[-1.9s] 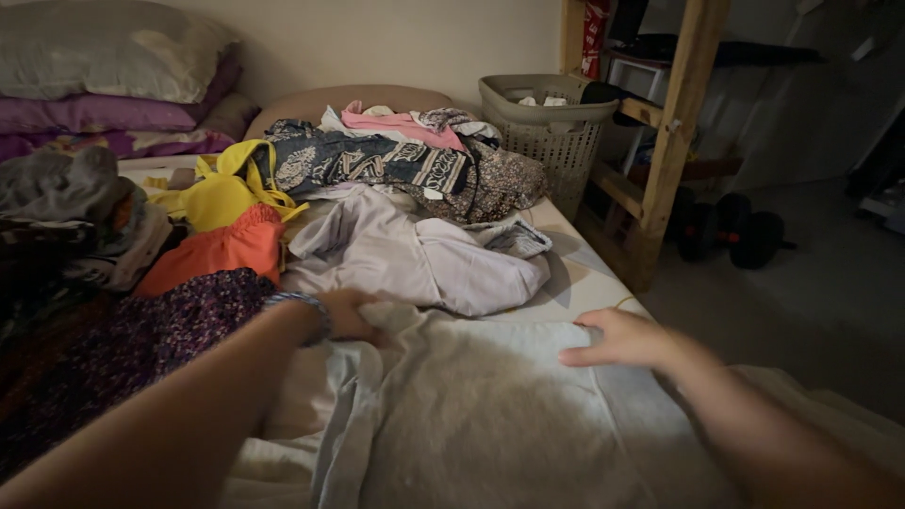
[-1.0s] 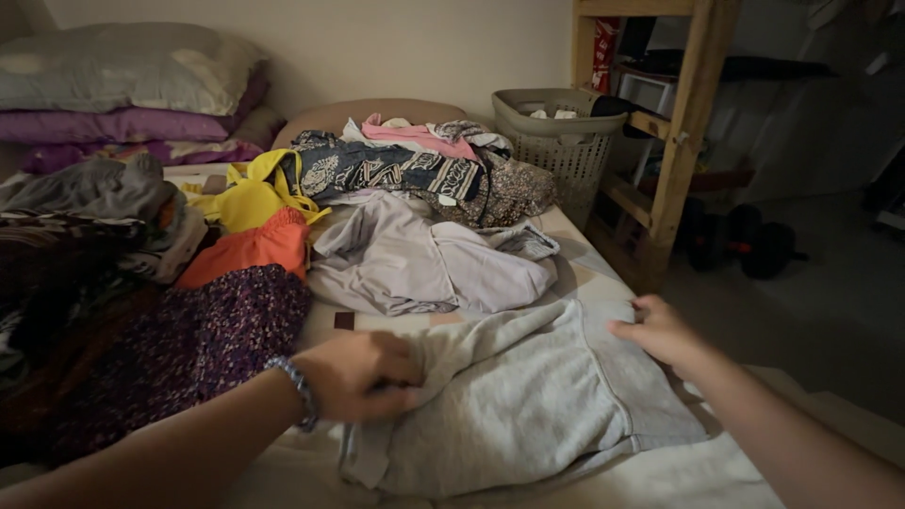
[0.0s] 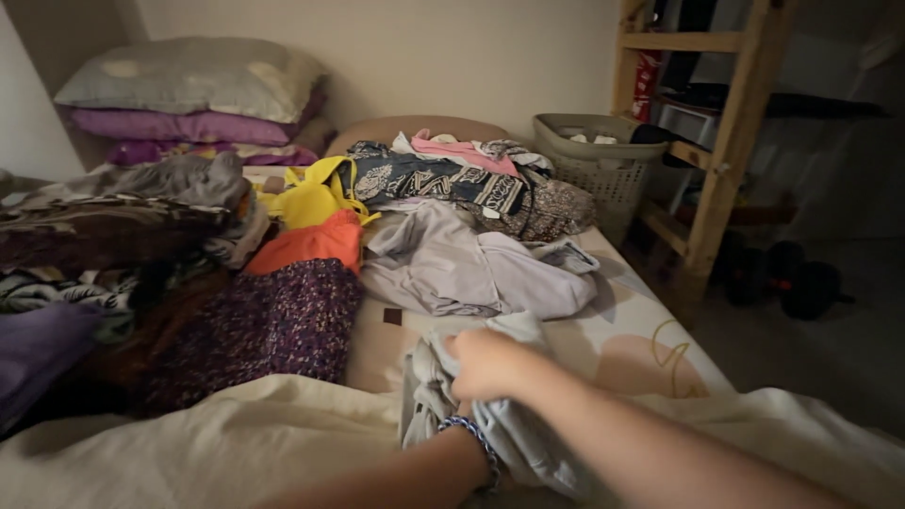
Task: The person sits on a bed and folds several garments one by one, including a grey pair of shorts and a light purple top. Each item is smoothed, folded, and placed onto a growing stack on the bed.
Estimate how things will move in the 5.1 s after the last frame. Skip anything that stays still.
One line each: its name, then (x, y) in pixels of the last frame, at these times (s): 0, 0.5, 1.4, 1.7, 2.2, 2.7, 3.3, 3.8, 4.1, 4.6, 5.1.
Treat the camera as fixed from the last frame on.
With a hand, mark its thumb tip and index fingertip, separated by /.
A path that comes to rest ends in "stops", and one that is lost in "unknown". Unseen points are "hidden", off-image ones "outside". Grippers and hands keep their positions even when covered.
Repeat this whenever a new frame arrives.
light grey sweat shorts: (488, 407) (478, 411) (464, 414) (471, 408) (431, 300) (332, 238) (224, 198) (192, 152) (170, 179) (191, 183) (149, 175)
left hand: (552, 471)/(564, 419) (417, 360)/(418, 365) (454, 357)/(462, 371) (462, 350)/(462, 345) (415, 259)/(420, 243) (245, 217)/(278, 235) (189, 172)/(162, 158) (141, 130)/(153, 128) (135, 158)/(134, 151) (165, 200)/(162, 185) (239, 238)/(222, 205)
right hand: (463, 388)/(451, 347) (441, 359)/(438, 353) (431, 399)/(450, 328) (451, 387)/(455, 303) (445, 253)/(432, 243) (381, 186)/(373, 203) (301, 178)/(304, 172) (267, 149)/(274, 137) (225, 179)/(232, 147) (239, 198)/(234, 163) (259, 224)/(281, 196)

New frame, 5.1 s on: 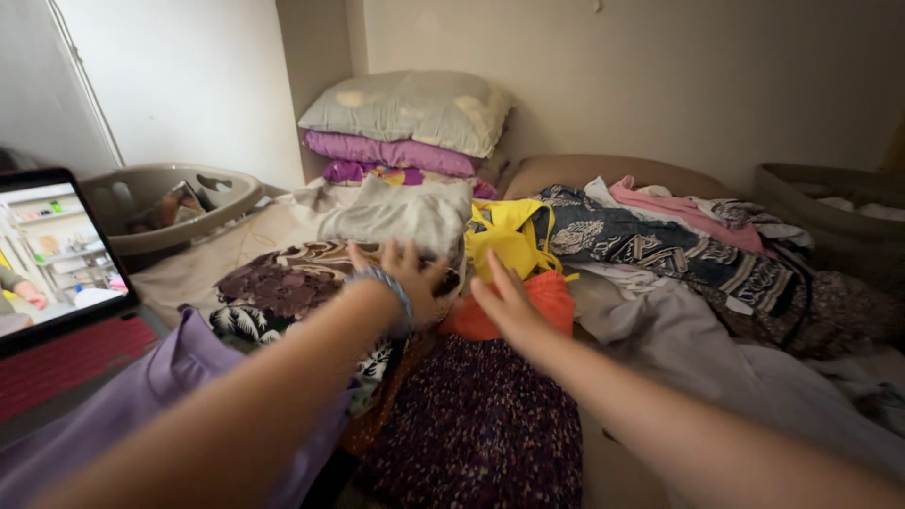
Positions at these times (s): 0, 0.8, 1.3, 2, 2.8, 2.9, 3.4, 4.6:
light purple garment with elastic band: (735, 375) (735, 375) (678, 388) (857, 441) outside outside outside outside
left hand: (466, 301)/(446, 258) (695, 441)/(670, 352) (649, 428)/(657, 419) (823, 279)/(803, 276) outside outside (622, 421)/(652, 415) outside
right hand: (474, 281)/(490, 250) (698, 364)/(722, 326) (777, 497)/(782, 472) outside outside outside outside outside

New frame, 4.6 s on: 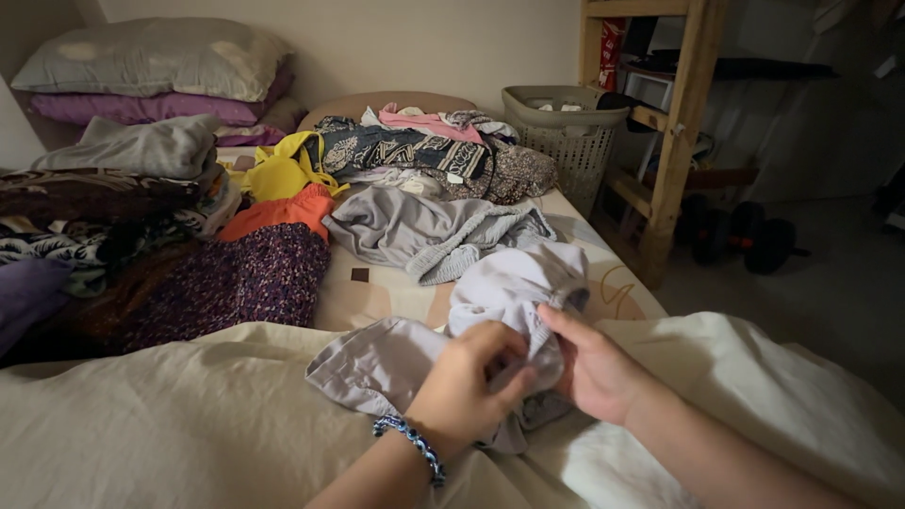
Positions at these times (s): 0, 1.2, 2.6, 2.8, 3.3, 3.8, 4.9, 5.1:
light purple garment with elastic band: (488, 332) (496, 342) (478, 319) (479, 328) (484, 322) (537, 274) (490, 328) (510, 344)
left hand: (522, 371)/(516, 347) (474, 331)/(475, 321) (402, 275)/(432, 297) (418, 283)/(437, 302) (513, 311)/(514, 276) (510, 326)/(514, 291) (392, 285)/(413, 300) (443, 306)/(463, 326)
right hand: (555, 307)/(525, 308) (569, 324)/(535, 289) (615, 257)/(610, 265) (582, 285)/(585, 283) (485, 429)/(476, 388) (577, 279)/(546, 267) (512, 327)/(503, 310) (531, 358)/(539, 335)

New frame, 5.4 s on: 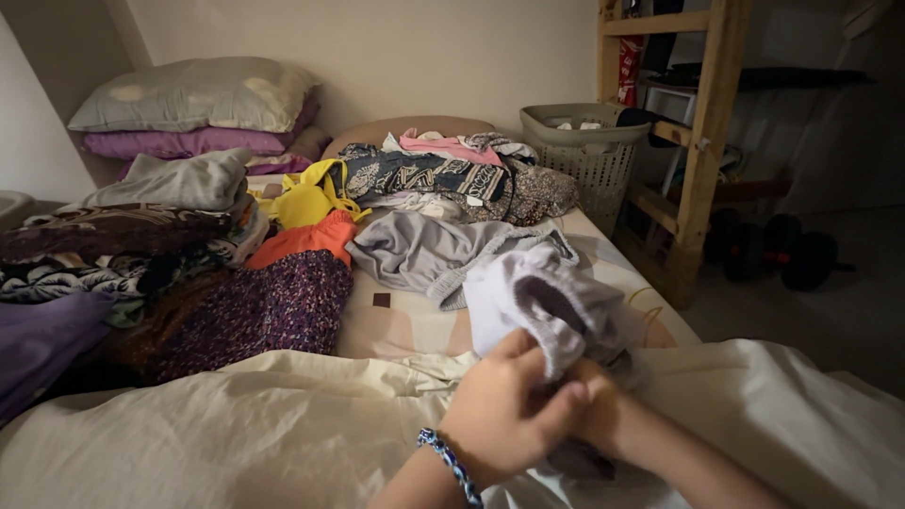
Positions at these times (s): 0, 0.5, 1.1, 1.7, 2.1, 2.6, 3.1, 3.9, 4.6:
light purple garment with elastic band: (549, 325) (555, 291) (542, 361) (549, 364) (551, 365) (563, 243) (520, 361) (614, 303) (571, 313)
left hand: (572, 397)/(567, 360) (543, 362)/(507, 292) (522, 384)/(523, 342) (527, 385)/(520, 353) (540, 405)/(536, 348) (487, 330)/(486, 290) (483, 275)/(484, 270) (564, 408)/(562, 367) (584, 412)/(596, 368)
right hand: (541, 392)/(527, 356) (612, 262)/(572, 249) (545, 410)/(528, 336) (551, 405)/(525, 362) (553, 369)/(552, 332) (626, 193)/(608, 175) (538, 412)/(515, 348) (651, 291)/(620, 282) (568, 346)/(544, 341)

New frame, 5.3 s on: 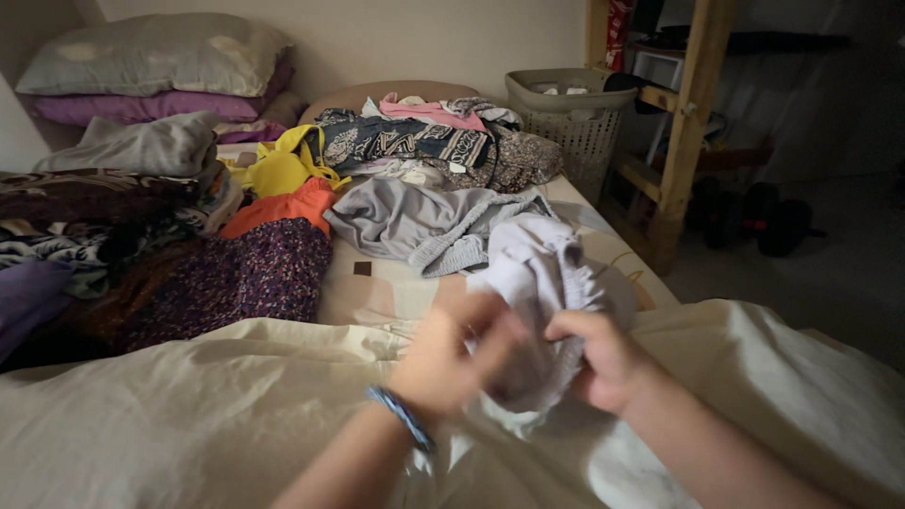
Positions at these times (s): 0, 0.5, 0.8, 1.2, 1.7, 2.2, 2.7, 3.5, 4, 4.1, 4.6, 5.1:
light purple garment with elastic band: (540, 308) (553, 339) (541, 338) (510, 296) (543, 356) (548, 352) (523, 337) (519, 354) (519, 356) (515, 353) (509, 343) (516, 346)
left hand: (516, 330)/(504, 327) (498, 319)/(519, 310) (496, 306)/(501, 310) (381, 235)/(402, 241) (512, 371)/(508, 330) (483, 345)/(484, 329) (476, 330)/(477, 331) (516, 388)/(516, 386) (534, 372)/(530, 396) (530, 359)/(533, 376) (516, 362)/(498, 354) (523, 371)/(545, 370)
right hand: (551, 326)/(526, 321) (586, 322)/(534, 331) (566, 326)/(536, 321) (614, 269)/(593, 253) (593, 315)/(600, 284) (608, 270)/(591, 290) (600, 287)/(601, 300) (540, 315)/(548, 322) (541, 356)/(544, 360) (538, 332)/(540, 338) (585, 302)/(554, 271) (596, 297)/(561, 288)

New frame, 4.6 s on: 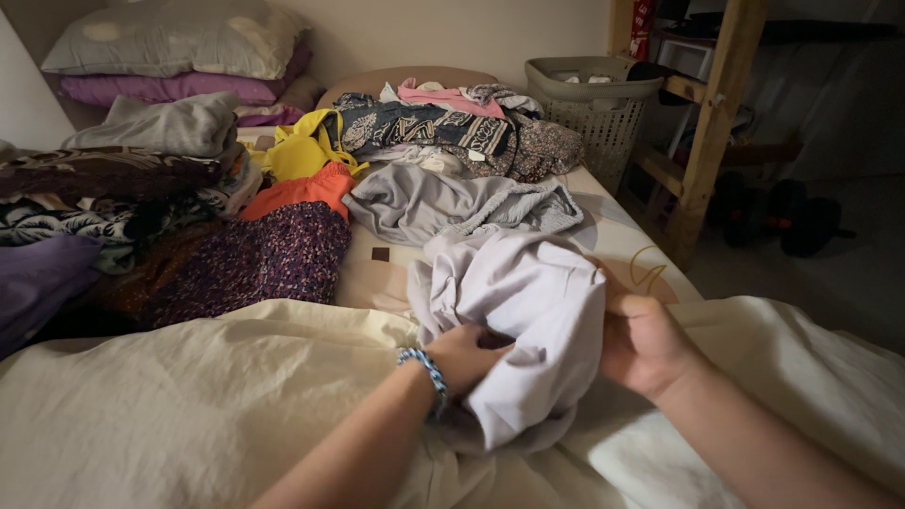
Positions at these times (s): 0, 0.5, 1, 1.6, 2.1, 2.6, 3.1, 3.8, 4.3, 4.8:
light purple garment with elastic band: (516, 332) (524, 336) (520, 344) (521, 323) (524, 324) (526, 329) (526, 329) (532, 331) (528, 338) (527, 353)
left hand: (523, 352)/(503, 344) (531, 361)/(552, 361) (545, 393)/(556, 394) (465, 263)/(465, 267) (534, 332)/(529, 283) (518, 334)/(528, 309) (520, 317)/(521, 298) (531, 322)/(527, 296) (495, 276)/(500, 267) (544, 305)/(545, 289)
right hand: (596, 293)/(565, 262) (606, 289)/(570, 280) (589, 311)/(545, 314) (643, 261)/(654, 265) (534, 317)/(533, 302) (531, 324)/(535, 318) (539, 315)/(536, 311) (539, 331)/(527, 309) (561, 294)/(557, 299) (542, 317)/(542, 298)

